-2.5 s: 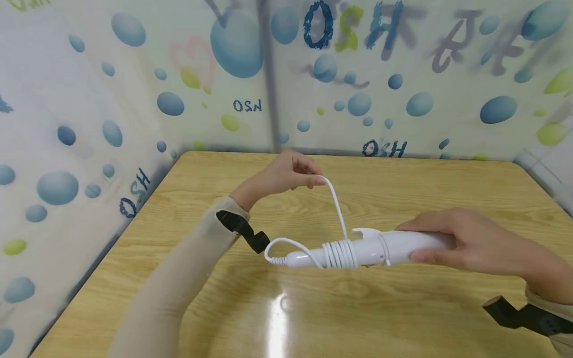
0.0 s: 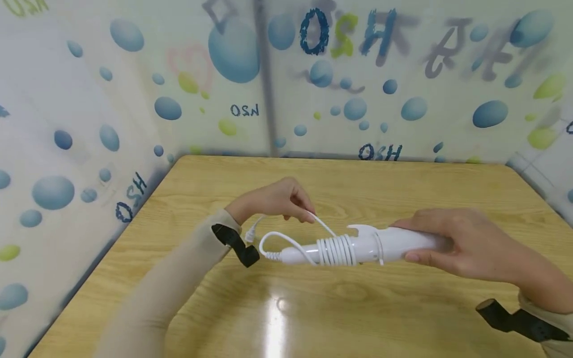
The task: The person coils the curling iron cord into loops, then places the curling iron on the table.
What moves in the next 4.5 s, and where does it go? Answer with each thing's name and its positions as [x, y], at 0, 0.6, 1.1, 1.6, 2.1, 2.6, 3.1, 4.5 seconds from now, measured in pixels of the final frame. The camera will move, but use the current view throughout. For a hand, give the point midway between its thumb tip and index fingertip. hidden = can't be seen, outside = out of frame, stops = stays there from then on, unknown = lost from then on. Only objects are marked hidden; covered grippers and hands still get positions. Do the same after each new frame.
white curling iron with cord: [365, 247] [361, 227] [375, 173] [367, 216] [376, 221] [391, 195] [375, 252] hidden
left hand: [310, 220] [331, 212] [347, 204] [331, 229] [312, 218] [303, 220] [325, 228] unknown
right hand: [393, 245] [384, 226] [399, 185] [395, 217] [405, 224] [422, 204] [405, 245] unknown

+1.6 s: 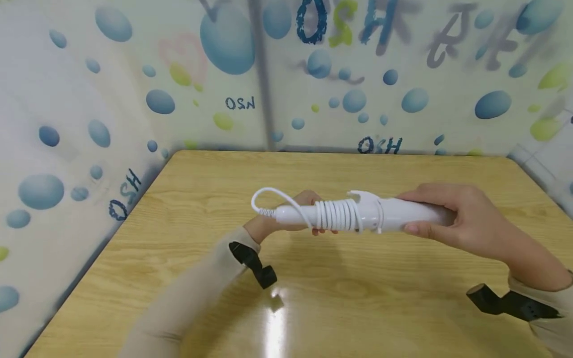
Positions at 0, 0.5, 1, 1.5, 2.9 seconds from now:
white curling iron with cord: [367, 214] [377, 219] [392, 192] [375, 251] hidden
left hand: [330, 227] [310, 216] [301, 217] [324, 225] unknown
right hand: [396, 215] [407, 222] [424, 201] [407, 244] unknown

